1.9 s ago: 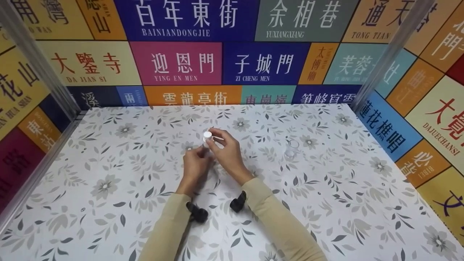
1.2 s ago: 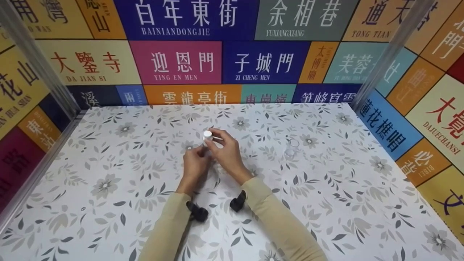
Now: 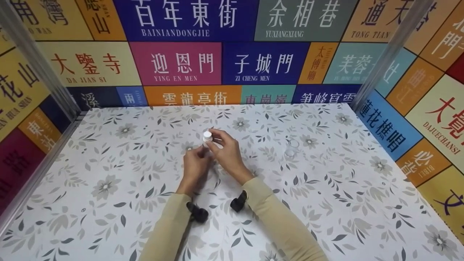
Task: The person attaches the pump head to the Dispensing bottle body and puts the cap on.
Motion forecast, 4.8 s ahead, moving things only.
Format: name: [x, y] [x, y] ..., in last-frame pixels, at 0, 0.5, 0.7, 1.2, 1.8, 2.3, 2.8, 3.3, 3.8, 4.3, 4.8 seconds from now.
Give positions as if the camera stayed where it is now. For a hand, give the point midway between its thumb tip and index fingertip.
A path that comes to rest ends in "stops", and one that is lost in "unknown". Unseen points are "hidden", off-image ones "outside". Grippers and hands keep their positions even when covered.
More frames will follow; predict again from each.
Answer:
right hand: [212, 133] [213, 133] [212, 133] [212, 133] [212, 134] [213, 135] [226, 134] [245, 133] [263, 132] [277, 132] [292, 135]

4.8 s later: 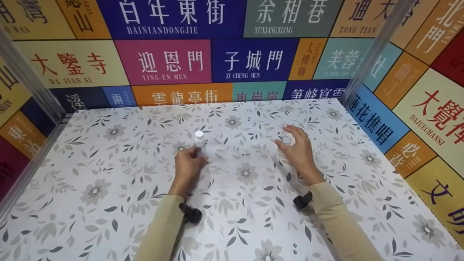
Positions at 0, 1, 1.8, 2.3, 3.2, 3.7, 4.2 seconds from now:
clear plastic cap: [285, 143] [284, 145] [284, 145] [284, 144] [284, 140] [278, 137] [270, 134]
right hand: [284, 131] [289, 136] [287, 140] [288, 139] [289, 133] [282, 131] [274, 130]

